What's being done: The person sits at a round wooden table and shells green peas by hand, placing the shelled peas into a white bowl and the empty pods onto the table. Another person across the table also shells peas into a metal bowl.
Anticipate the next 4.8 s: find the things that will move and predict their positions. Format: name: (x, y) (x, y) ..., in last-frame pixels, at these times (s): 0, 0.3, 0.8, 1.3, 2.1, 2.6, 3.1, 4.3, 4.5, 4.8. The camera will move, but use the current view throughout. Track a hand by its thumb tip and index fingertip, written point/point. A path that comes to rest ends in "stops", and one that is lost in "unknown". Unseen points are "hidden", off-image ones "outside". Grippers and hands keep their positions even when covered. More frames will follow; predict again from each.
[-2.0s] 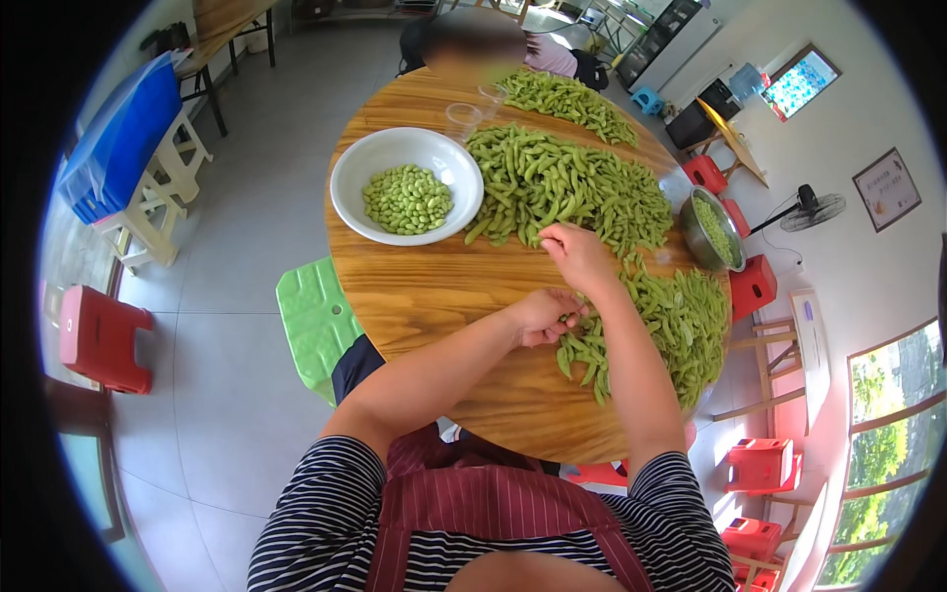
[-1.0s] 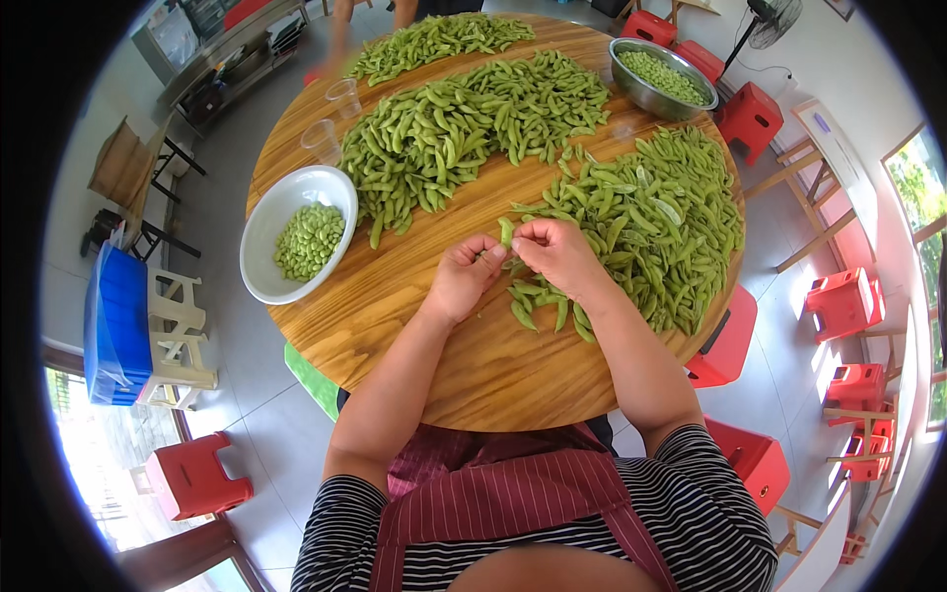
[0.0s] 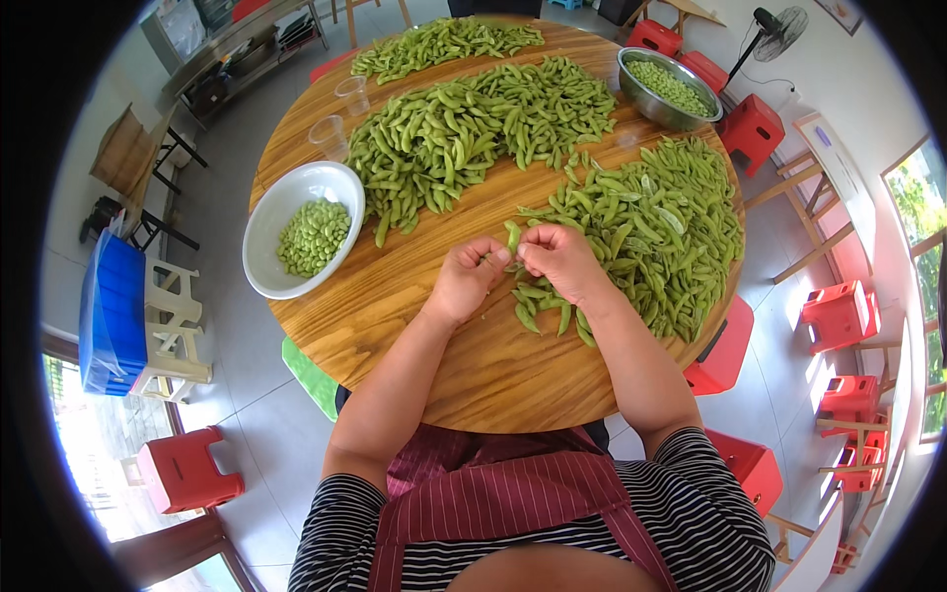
green pea pod: (513, 238) (513, 242) (512, 249) (511, 249) (501, 244) (556, 238) hidden hidden hidden hidden
right hand: (520, 250)/(519, 254) (521, 251)/(521, 256) (518, 263)/(520, 261) (521, 257)/(522, 261) (512, 255)/(514, 255) (565, 228)/(563, 223) (464, 191)/(467, 182) (533, 239)/(526, 243) (527, 246)/(524, 248) (527, 249)/(524, 252)

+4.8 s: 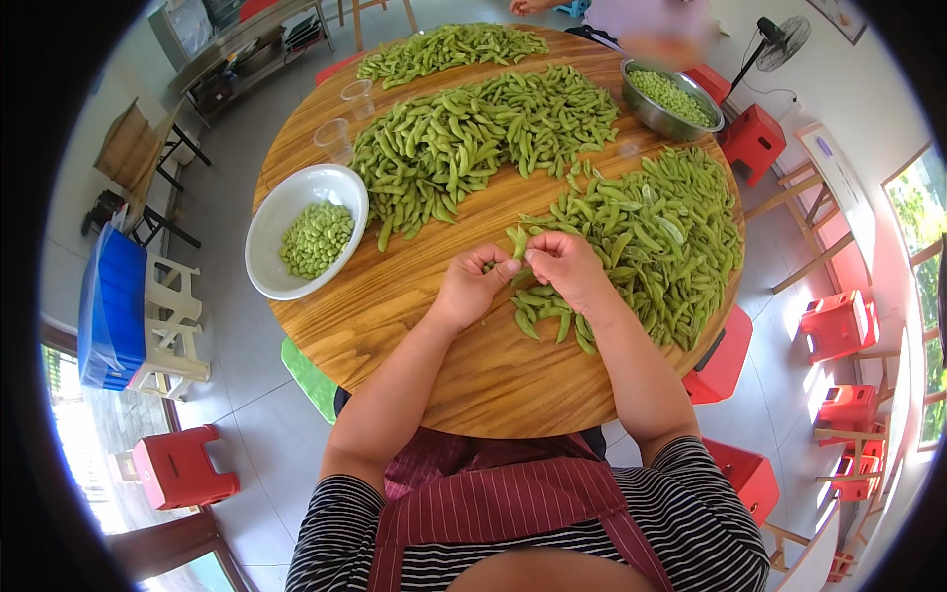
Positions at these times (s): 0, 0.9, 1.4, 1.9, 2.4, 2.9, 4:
green pea pod: (519, 244) (517, 262) (517, 268) (520, 267) (542, 246) hidden hidden
handful of shelled peas: (490, 266) hidden hidden hidden (515, 289) (520, 284) hidden
left hand: (516, 261)/(514, 269) (511, 253)/(518, 275) (513, 263)/(517, 284) (516, 271)/(527, 277) (530, 272)/(544, 274) (532, 261)/(537, 272) (509, 253)/(513, 263)
right hand: (528, 256)/(525, 259) (526, 270)/(532, 273) (518, 256)/(521, 265) (525, 251)/(529, 254) (550, 237)/(555, 240) (464, 217)/(474, 210) (524, 250)/(522, 252)

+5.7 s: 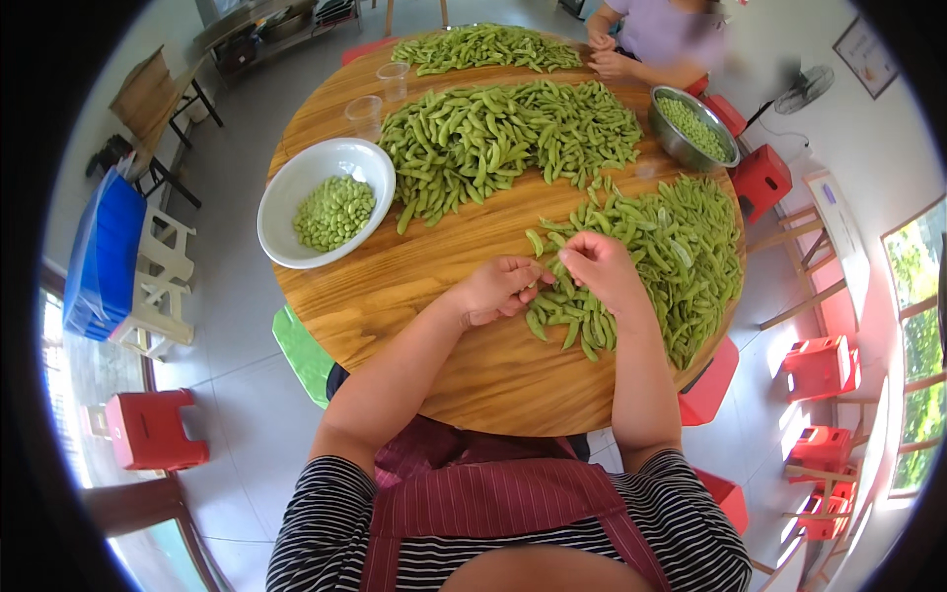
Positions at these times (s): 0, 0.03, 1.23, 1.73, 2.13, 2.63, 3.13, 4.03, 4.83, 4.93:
green pea pod: hidden hidden (560, 246) (541, 254) (539, 258) (534, 268) (533, 275) (533, 272) (521, 275) (520, 274)
left hand: (537, 269)/(545, 285) (537, 269)/(544, 284) (525, 241)/(531, 257) (526, 257)/(527, 263) (535, 268)/(534, 274) (530, 260)/(528, 275) (531, 257)/(537, 274) (534, 253)/(537, 273) (522, 250)/(525, 272) (522, 250)/(525, 271)
right hand: (561, 258)/(564, 263) (567, 261)/(571, 266) (559, 243)/(554, 240) (555, 247)/(548, 244) (546, 260)/(543, 263) (541, 265)/(537, 266) (541, 268)/(539, 270) (543, 255)/(538, 262) (533, 257)/(528, 265) (533, 256)/(527, 264)

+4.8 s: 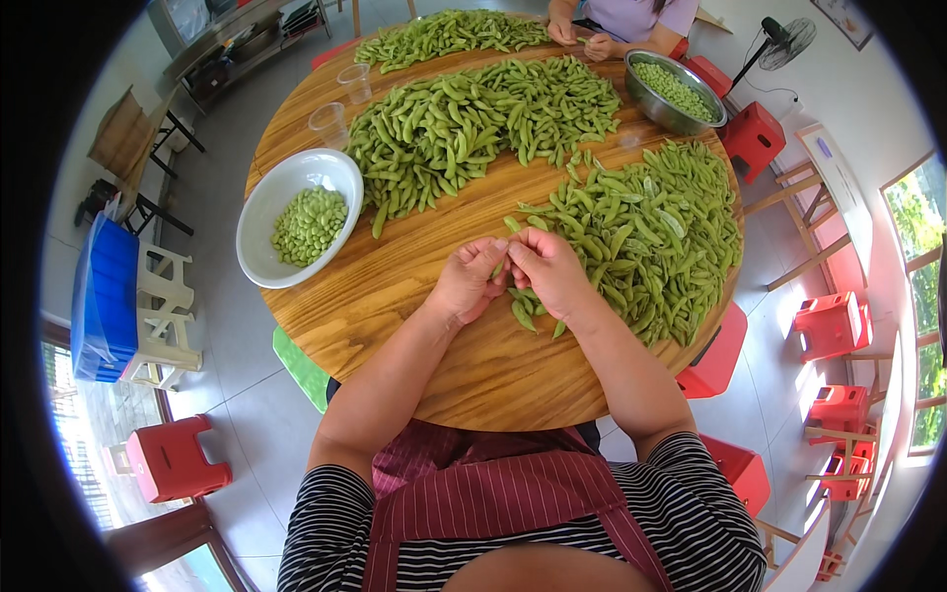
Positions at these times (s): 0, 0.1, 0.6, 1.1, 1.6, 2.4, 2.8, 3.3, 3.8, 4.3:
green pea pod: (500, 265) (499, 265) (497, 262) (515, 244) (552, 232) hidden hidden hidden hidden hidden
green pea pod: hidden hidden hidden hidden hidden (505, 190) (525, 213) (517, 216) (509, 216) (507, 222)
handful of shelled peas: hidden hidden hidden (496, 270) (512, 275) (490, 256) (318, 184) hidden hidden hidden
left hand: (498, 240)/(504, 261) (498, 239)/(504, 260) (496, 234)/(508, 253) (505, 243)/(520, 252) (522, 248)/(534, 265) (496, 226)/(503, 240) (304, 151)/(327, 160) (284, 172)/(287, 148) (316, 155)/(322, 151) (493, 219)/(497, 221)
right hand: (510, 245)/(505, 254) (510, 244)/(505, 253) (509, 243)/(506, 250) (526, 230)/(522, 235) (560, 228)/(558, 224) (507, 198)/(508, 193) (525, 217)/(524, 216) (517, 226)/(514, 222) stops

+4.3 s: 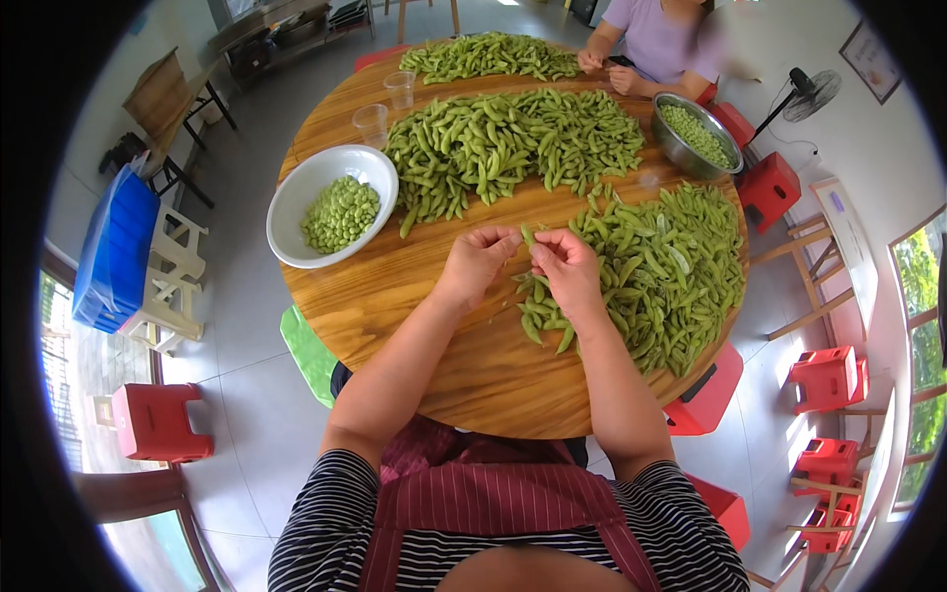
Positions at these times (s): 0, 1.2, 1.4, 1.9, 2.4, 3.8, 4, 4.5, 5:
green pea pod: (407, 225) (407, 225) (407, 225) (407, 225) (407, 225) (407, 225) (410, 224) (466, 208) (519, 235)
left hand: (515, 235)/(519, 238) (514, 245)/(517, 245) (514, 245)/(513, 247) (509, 249)/(513, 249) (511, 247)/(520, 248) (529, 250)/(537, 254) (518, 234)/(529, 242) (519, 239)/(522, 244) (512, 240)/(519, 240)
right hand: (534, 246)/(533, 241) (521, 256)/(527, 250) (520, 257)/(524, 252) (526, 248)/(521, 254) (531, 246)/(530, 247) (458, 220)/(459, 218) (425, 214)/(428, 213) (478, 223)/(489, 211) (532, 249)/(529, 241)

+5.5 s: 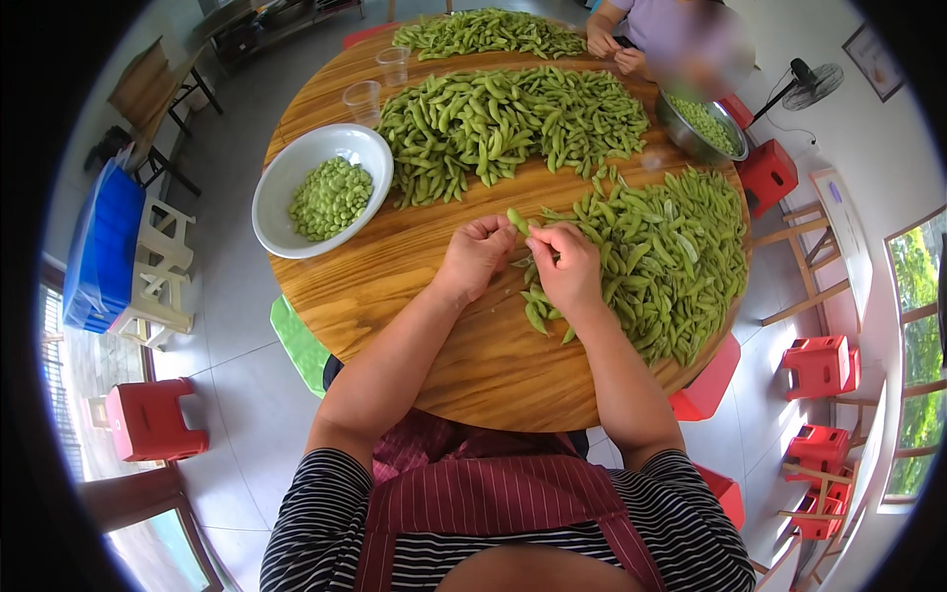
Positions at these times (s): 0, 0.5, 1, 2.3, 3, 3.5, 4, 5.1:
green pea pod: hidden hidden hidden hidden hidden hidden (487, 173) (527, 234)
handful of shelled peas: hidden hidden hidden (511, 256) (483, 234) (517, 250) (514, 245) hidden
left hand: (512, 226)/(512, 234) (511, 228)/(509, 238) (518, 227)/(521, 232) (515, 237)/(523, 237) (482, 205)/(492, 218) (516, 214)/(532, 236) (521, 219)/(524, 228) (519, 233)/(520, 232)
right hand: (531, 240)/(535, 233) (536, 233)/(530, 238) (529, 236)/(528, 238) (542, 230)/(545, 228) (511, 285)/(517, 277) (515, 208)/(525, 201) (483, 175)/(490, 163) (537, 235)/(537, 234)

